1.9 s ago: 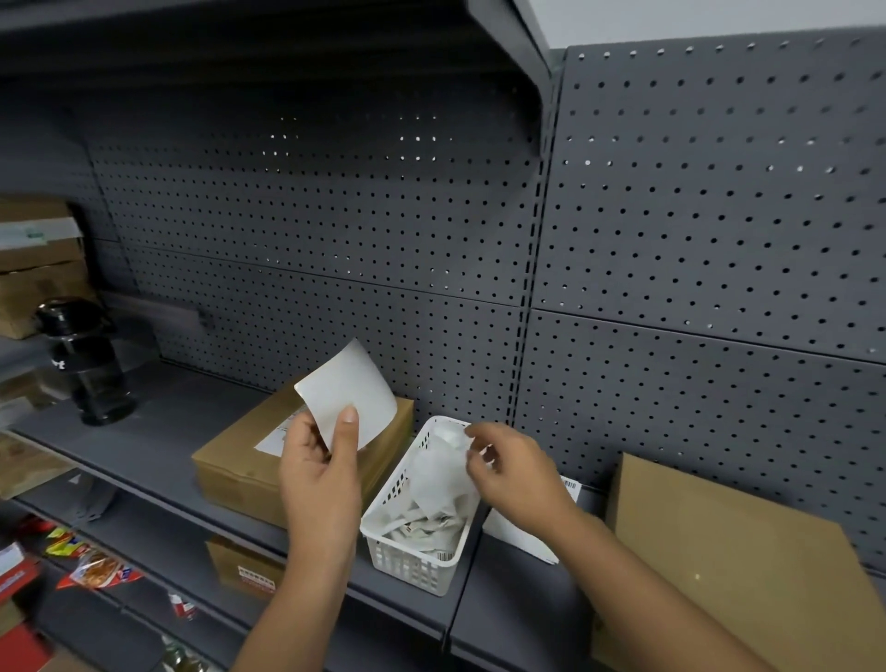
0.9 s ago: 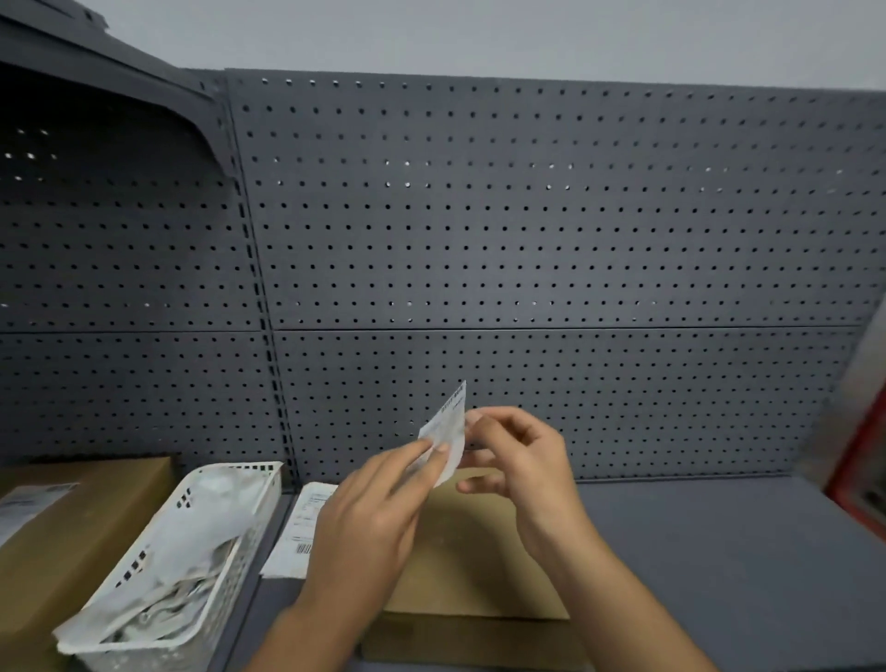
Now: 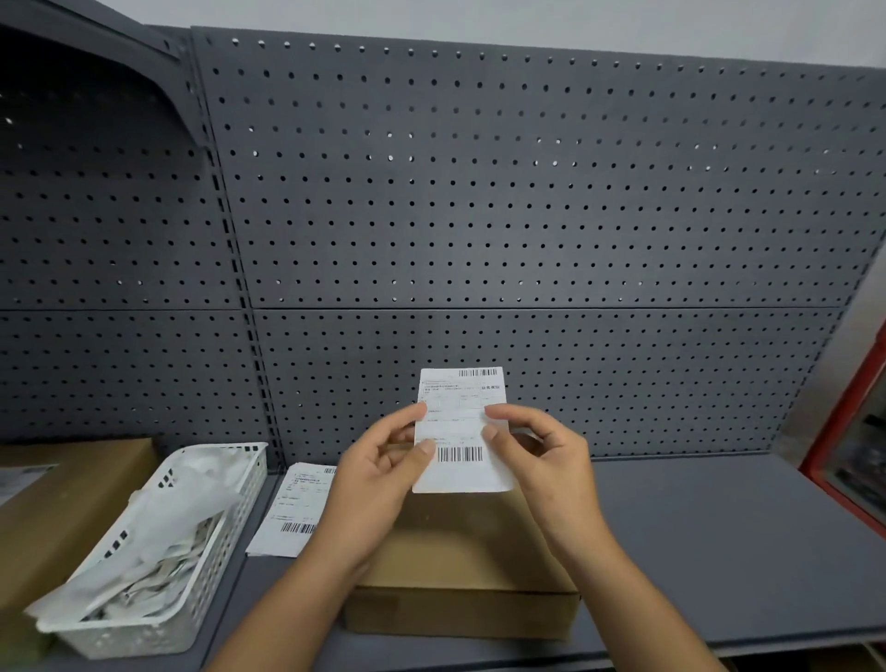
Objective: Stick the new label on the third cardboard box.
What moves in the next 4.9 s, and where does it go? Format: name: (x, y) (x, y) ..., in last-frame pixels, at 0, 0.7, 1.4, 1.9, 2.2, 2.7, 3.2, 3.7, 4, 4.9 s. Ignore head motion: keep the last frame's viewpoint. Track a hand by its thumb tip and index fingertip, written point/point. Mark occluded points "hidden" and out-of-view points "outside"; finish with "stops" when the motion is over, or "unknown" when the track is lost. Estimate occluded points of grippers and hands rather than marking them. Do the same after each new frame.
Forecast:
wide white shipping label: (461, 430) (480, 441) (464, 471) (461, 469) (462, 483) stops
left hand: (432, 447)/(429, 410) (444, 465)/(448, 434) (434, 495)/(438, 462) (433, 490)/(440, 470) (432, 494)/(438, 475) (434, 502)/(438, 481) (433, 516)/(438, 485) (449, 525)/(440, 464) (436, 519)/(435, 455) (441, 510)/(431, 448)
right hand: (492, 430)/(491, 415) (515, 467)/(521, 423) (488, 509)/(505, 431) (487, 496)/(514, 452) (491, 500)/(513, 449) (489, 505)/(516, 444) (477, 527)/(507, 434) (469, 519)/(492, 433) (481, 519)/(494, 428) (478, 497)/(490, 427)

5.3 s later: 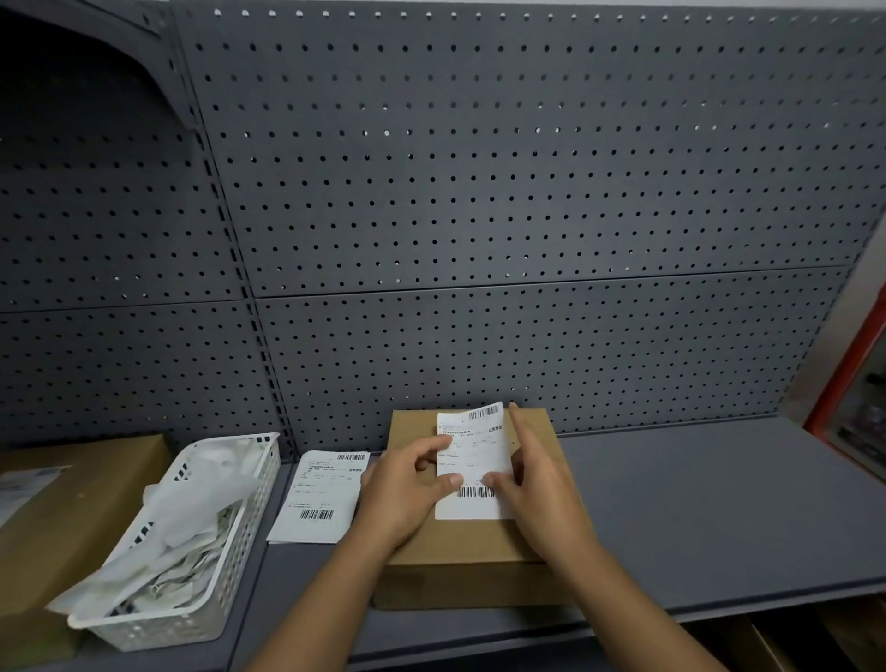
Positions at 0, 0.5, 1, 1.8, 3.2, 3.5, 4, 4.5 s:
left hand: (462, 475)/(447, 435) (453, 473)/(448, 437) (459, 463)/(450, 430) (462, 442)/(446, 413) (447, 431)/(438, 405) (449, 428)/(441, 421) (450, 416)/(437, 428) (444, 407)/(437, 424)
right hand: (489, 473)/(513, 404) (508, 454)/(520, 392) (494, 448)/(510, 400) (478, 438)/(504, 445) (508, 427)/(518, 430) (501, 421)/(515, 431) (493, 417)/(515, 425) (492, 408)/(513, 416)

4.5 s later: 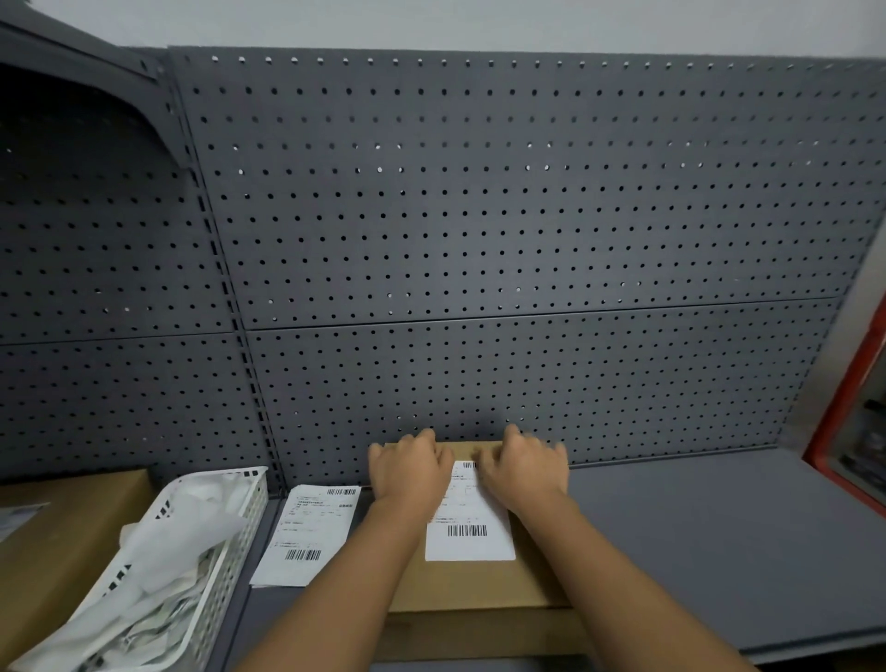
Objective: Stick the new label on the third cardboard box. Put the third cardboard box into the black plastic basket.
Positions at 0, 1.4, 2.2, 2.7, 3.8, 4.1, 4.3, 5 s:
left hand: (437, 441)/(429, 459) (461, 485)/(470, 462) (462, 507)/(465, 483) (471, 525)/(466, 491) (450, 563)/(463, 526) (420, 557)/(378, 484) (412, 544)/(358, 487) (412, 555)/(405, 522)
right hand: (485, 443)/(507, 450) (489, 493)/(467, 477) (507, 518)/(473, 495) (491, 520)/(471, 522) (501, 551)/(473, 542) (502, 546)/(517, 476) (504, 549)/(546, 480) (526, 553)/(526, 522)

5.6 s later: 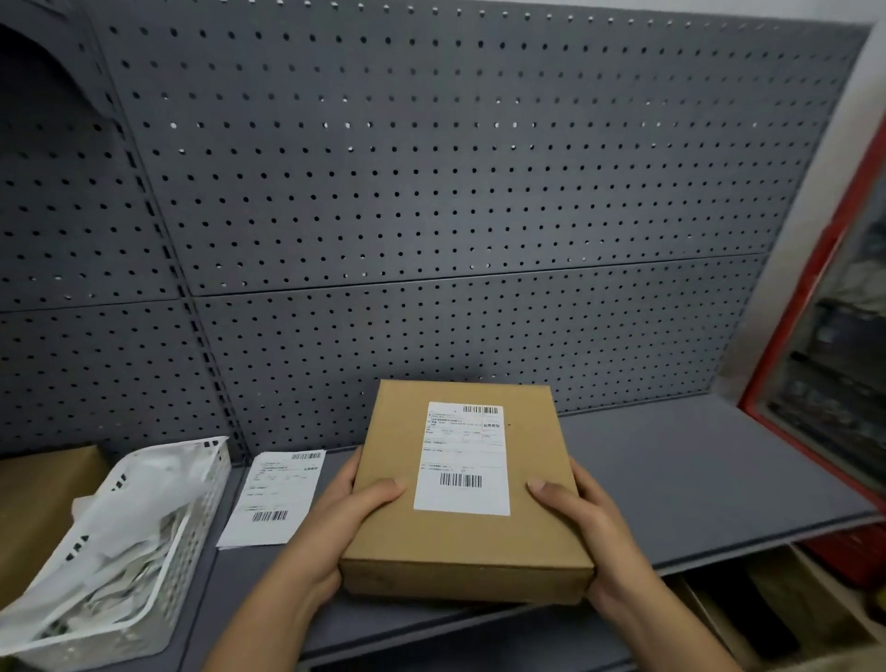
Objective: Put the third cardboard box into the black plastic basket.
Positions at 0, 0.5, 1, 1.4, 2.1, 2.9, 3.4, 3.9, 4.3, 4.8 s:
wide white shipping label: (462, 457) (601, 521) outside hidden outside outside outside outside stops
flat brown cardboard box: (467, 492) (595, 561) outside hidden outside outside outside outside outside outside
left hand: (408, 482)/(402, 448) (524, 524)/(522, 471) outside outside outside outside outside outside outside outside
right hand: (533, 487)/(532, 455) (695, 614)/(695, 561) outside unknown

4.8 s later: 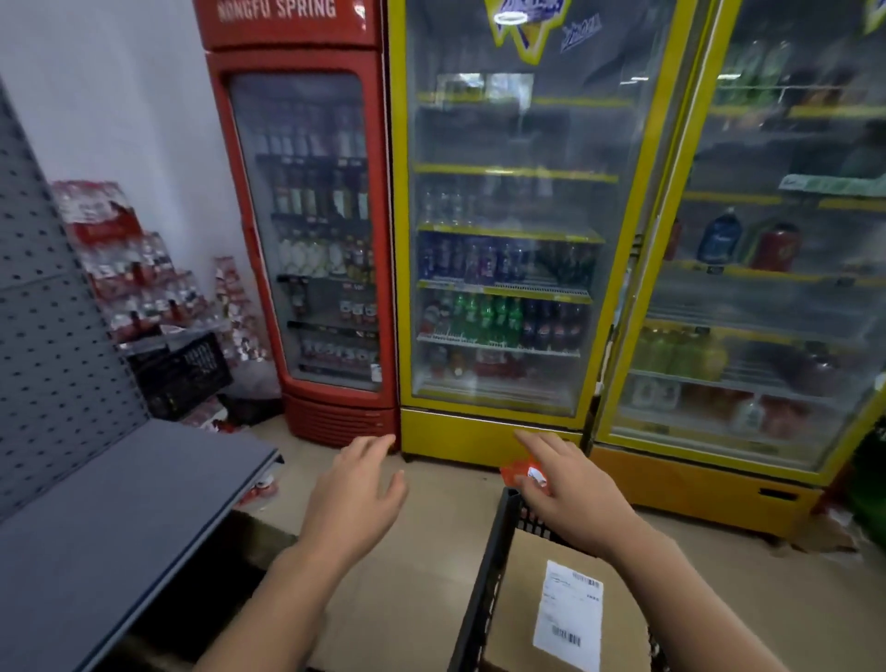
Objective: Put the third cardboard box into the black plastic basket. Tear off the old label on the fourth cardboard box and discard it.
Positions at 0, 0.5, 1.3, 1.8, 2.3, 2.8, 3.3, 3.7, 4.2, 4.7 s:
left hand: (400, 470)/(391, 429) (131, 601)/(91, 546) unknown
right hand: (517, 467)/(515, 417) (337, 491)/(325, 438) outside unknown

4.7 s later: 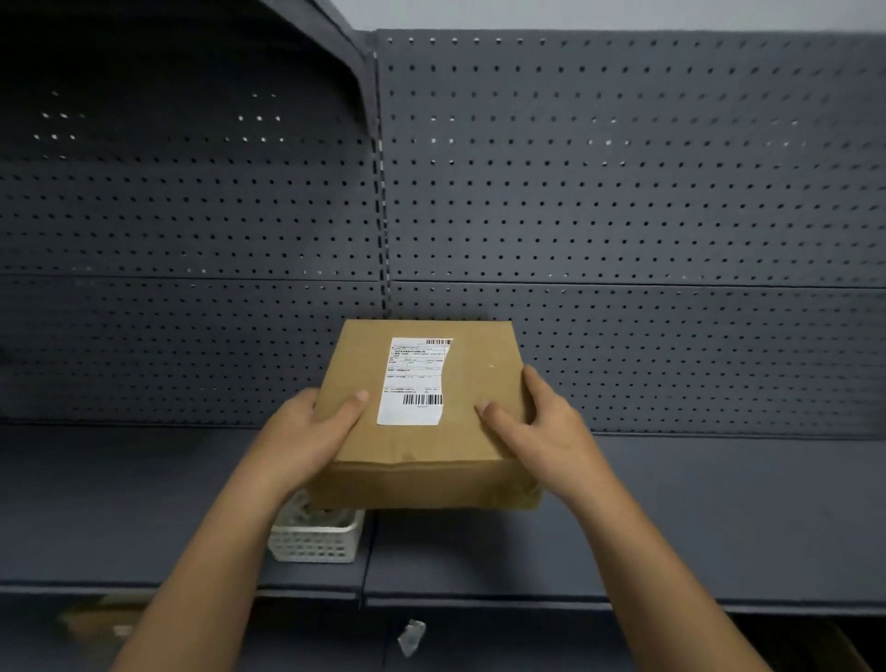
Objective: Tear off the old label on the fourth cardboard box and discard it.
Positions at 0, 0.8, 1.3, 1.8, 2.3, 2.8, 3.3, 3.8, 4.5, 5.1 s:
taller brown cardboard box: (425, 413) (629, 466) (635, 483) (630, 483) (637, 480) stops
narrow torn shipping label: (414, 381) (609, 435) (617, 454) (614, 454) (618, 447) (618, 447) (623, 442) (614, 440) (620, 443) (611, 442)
left hand: (366, 386)/(352, 399) (567, 445)/(547, 453) (580, 462)/(555, 470) (576, 464)/(550, 469) (639, 469)/(625, 446) (661, 477)/(640, 457) (655, 474)/(639, 482) (635, 523)/(635, 501) (669, 474)/(635, 480) (608, 450)/(602, 463)
right hand: (485, 397)/(527, 359) (683, 456)/(706, 418) (689, 472)/(707, 439) (684, 474)/(706, 440) (674, 444)/(650, 429) (653, 451)/(627, 442) (655, 448)/(634, 443) (659, 456)/(619, 441) (652, 451)/(628, 438) (653, 446)/(633, 428)

